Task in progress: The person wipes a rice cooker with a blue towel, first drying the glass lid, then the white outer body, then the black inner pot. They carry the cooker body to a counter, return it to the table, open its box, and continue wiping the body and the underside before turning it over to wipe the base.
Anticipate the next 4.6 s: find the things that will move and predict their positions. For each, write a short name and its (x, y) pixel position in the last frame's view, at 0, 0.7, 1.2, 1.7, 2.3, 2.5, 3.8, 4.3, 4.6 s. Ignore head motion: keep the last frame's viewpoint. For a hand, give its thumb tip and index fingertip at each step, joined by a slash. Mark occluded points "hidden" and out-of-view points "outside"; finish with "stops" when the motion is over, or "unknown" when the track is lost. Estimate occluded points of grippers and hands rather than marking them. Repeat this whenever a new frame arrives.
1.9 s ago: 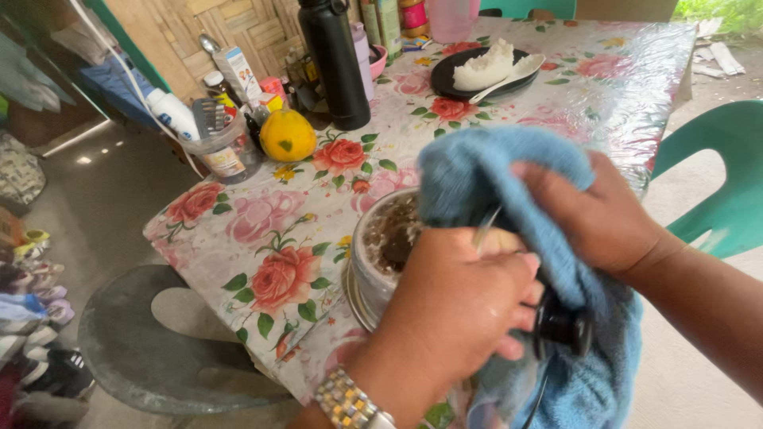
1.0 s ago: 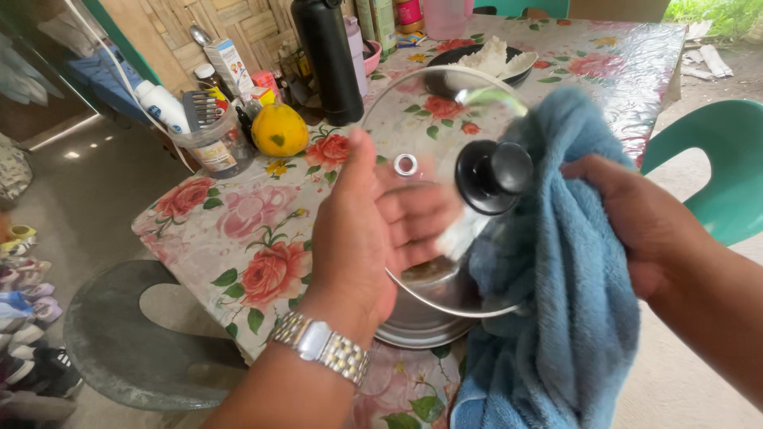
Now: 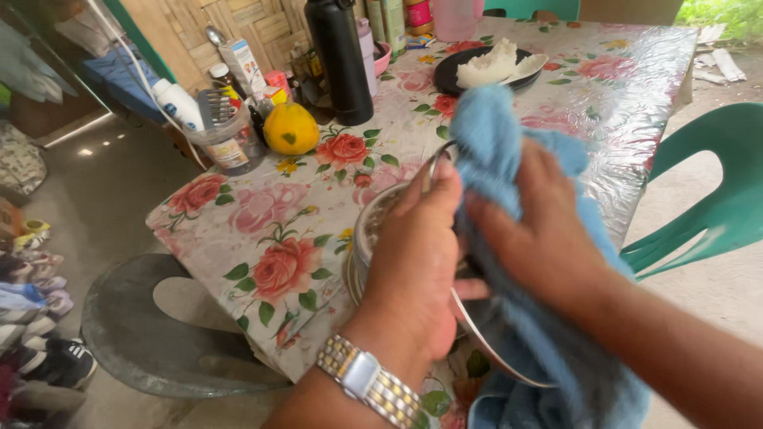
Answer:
blue towel: (542, 286) (533, 296) (504, 296) (578, 285) (611, 269) (592, 281) (520, 271) (553, 289) (549, 325)
glass lid with black knob: (483, 268) (454, 277) (450, 212) (484, 243) (517, 265) (510, 294) (426, 191) (475, 231) (438, 173)
left hand: (444, 173)/(453, 165) (419, 177)/(432, 166) (380, 142)/(389, 130) (433, 167)/(436, 150) (463, 213)/(478, 204) (481, 223)/(488, 229) (357, 139)/(369, 154) (458, 141)/(452, 175) (386, 120)/(408, 139)
right hand: (470, 201)/(499, 135) (460, 237)/(480, 177) (467, 278)/(479, 222) (531, 173)/(576, 137) (557, 170)/(559, 161) (534, 197)/(534, 157) (487, 267)/(502, 223) (476, 187)/(501, 123) (499, 265)/(504, 229)

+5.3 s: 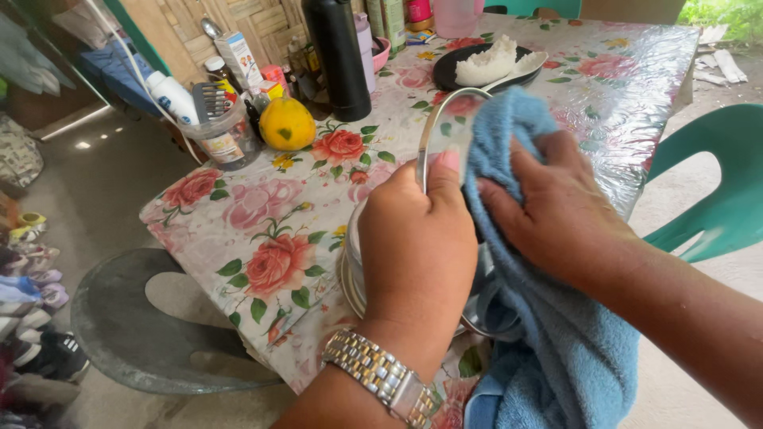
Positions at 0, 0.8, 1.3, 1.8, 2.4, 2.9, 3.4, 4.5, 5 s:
blue towel: (548, 286) (571, 279) (595, 262) (591, 265) (698, 217) (563, 208) (597, 255) (616, 267) (606, 240)
glass lid with black knob: (471, 214) (478, 208) (519, 285) (511, 217) (619, 265) (486, 202) (522, 227) (517, 205) (531, 277)
left hand: (448, 151)/(449, 188) (428, 161)/(449, 194) (489, 222)/(491, 244) (473, 147)/(490, 175) (533, 195)/(548, 229) (431, 137)/(459, 154) (522, 135)/(519, 188) (477, 163)/(485, 160) (508, 187)/(514, 204)
right hand: (482, 190)/(498, 137) (522, 183)/(562, 135) (548, 176)/(548, 157) (595, 151)/(584, 162) (641, 169)/(619, 134) (512, 267)/(509, 214) (544, 159)/(572, 126) (587, 191)/(580, 189) (578, 192)/(563, 168)

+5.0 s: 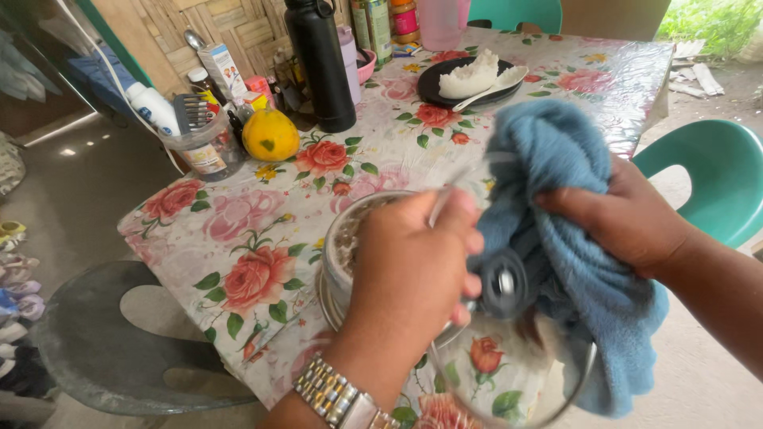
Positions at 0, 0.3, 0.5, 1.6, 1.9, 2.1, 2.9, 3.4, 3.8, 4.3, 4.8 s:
blue towel: (572, 250) (590, 273) (564, 316) (582, 276) (613, 252) (627, 248) (523, 281) (525, 313) (581, 213) (513, 276) (478, 271)
glass lid with black knob: (503, 286) (502, 211) (487, 217) (542, 149) (554, 170) (549, 174) stops
silver rice cooker pot with black interior: (387, 265) (387, 265) (387, 265) (387, 265) (387, 265) (387, 265) (387, 265) (414, 237) (438, 229) (439, 288) (436, 285)
left hand: (469, 199)/(478, 215) (438, 137)/(455, 147) (423, 157)/(440, 160) (531, 163)/(561, 121) (551, 195)/(585, 168) (548, 193)/(579, 166) (321, 202)/(311, 225) (336, 187)/(319, 198) (401, 112)/(401, 166) (433, 151)/(436, 197) (425, 147)/(436, 194)
right hand: (545, 203)/(533, 180) (574, 184)/(561, 196) (558, 228)/(545, 244) (606, 235)/(577, 263) (625, 208)/(602, 234) (636, 204)/(613, 226) (523, 214)/(493, 249) (527, 231)/(495, 266) (619, 89)/(623, 109) (468, 181)/(477, 183) (460, 209)/(465, 166)

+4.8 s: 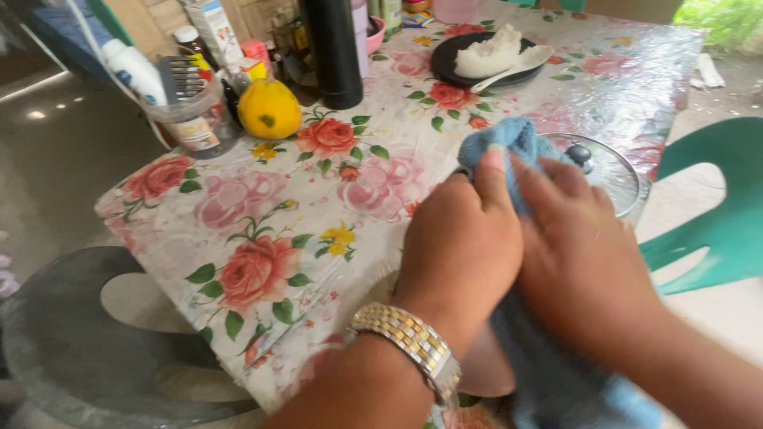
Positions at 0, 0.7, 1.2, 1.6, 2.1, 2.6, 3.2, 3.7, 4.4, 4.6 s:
blue towel: (536, 298) (580, 310) (571, 309) (574, 304) (517, 326) (538, 295) (576, 308) (558, 328) (590, 347) (608, 345)
silver rice cooker pot with black interior: (477, 304) (494, 301) (486, 297) (494, 302) (440, 302) (472, 284) (491, 286) (466, 284) (490, 327) (507, 331)
left hand: (497, 151)/(492, 205) (499, 155)/(495, 211) (525, 175)/(494, 233) (507, 180)/(487, 226) (513, 108)/(477, 194) (478, 172)/(474, 237) (477, 185)/(465, 258) (448, 219)/(440, 271) (530, 198)/(494, 269) (533, 207)/(499, 261)
right hand: (518, 223)/(524, 169) (517, 189)/(507, 177) (539, 195)/(544, 157) (523, 179)/(536, 170) (509, 280)/(529, 213) (518, 238)/(548, 174) (532, 185)/(539, 169) (525, 204)/(545, 174) (559, 223)/(553, 219) (551, 212)/(536, 216)

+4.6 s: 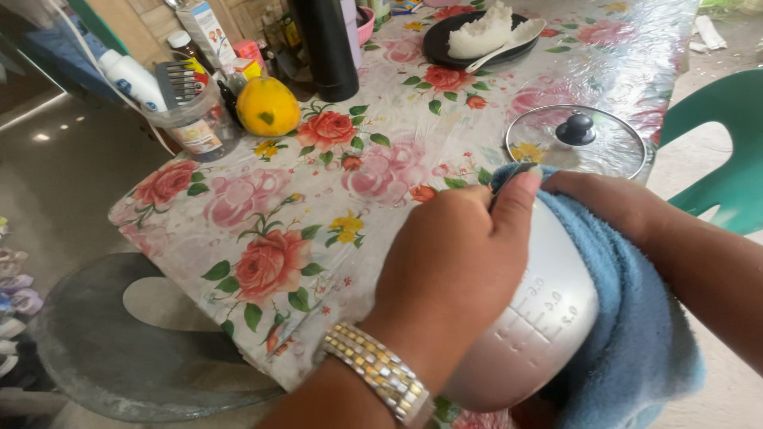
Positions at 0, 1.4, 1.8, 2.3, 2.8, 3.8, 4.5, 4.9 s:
blue towel: (620, 304) (570, 298) (593, 320) (571, 284) (609, 310) (583, 312) (586, 326) (560, 318)
silver rice cooker pot with black interior: (519, 298) (493, 309) (472, 307) (483, 304) (505, 290) (497, 295) (474, 306) (459, 308)
left hand: (536, 165)/(506, 226) (512, 170)/(495, 245) (456, 208)/(441, 257) (515, 140)/(494, 218) (526, 192)/(476, 241) (529, 169)/(478, 228) (513, 183)/(465, 233) (510, 157)/(476, 230)
right hand: (553, 179)/(538, 185) (559, 235)/(591, 169) (562, 210)/(541, 222) (527, 239)/(541, 147) (547, 178)/(544, 195) (542, 202)/(551, 168) (552, 204)/(539, 210) (518, 258)/(545, 193)

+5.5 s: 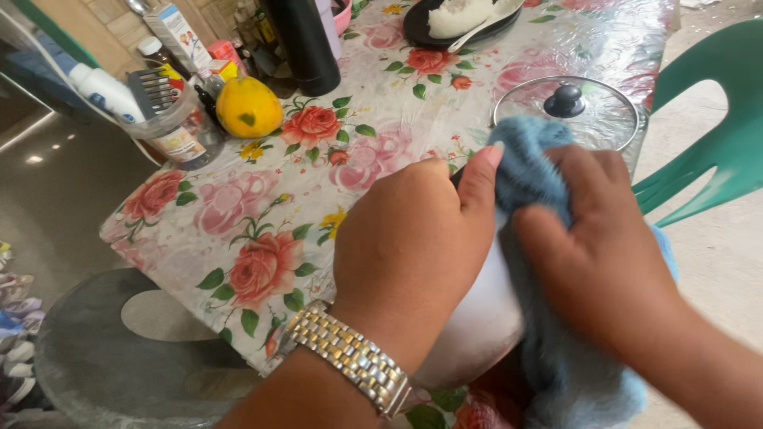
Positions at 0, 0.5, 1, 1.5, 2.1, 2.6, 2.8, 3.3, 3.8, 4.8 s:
blue towel: (560, 286) (606, 261) (524, 351) (532, 290) (541, 289) (480, 349) (490, 349) (482, 363) (520, 315) (518, 360)
silver rice cooker pot with black interior: (471, 280) (411, 270) (415, 231) (431, 251) (434, 249) (436, 232) (436, 242) (406, 271) (418, 271) (401, 274)
left hand: (488, 155)/(447, 215) (466, 171)/(404, 197) (429, 163)/(401, 111) (425, 177)/(443, 111) (427, 185)/(442, 120) (425, 165)/(428, 107) (430, 164)/(437, 109) (427, 170)/(401, 101) (423, 165)/(425, 131) (459, 162)/(398, 138)
right hand: (532, 210)/(541, 168) (627, 180)/(597, 165) (472, 233)/(440, 227) (472, 301)/(430, 285) (433, 304)/(425, 256) (444, 249)/(412, 244) (431, 388)/(410, 300) (430, 365)/(389, 295) (450, 288)/(416, 253) (415, 266)/(398, 243)

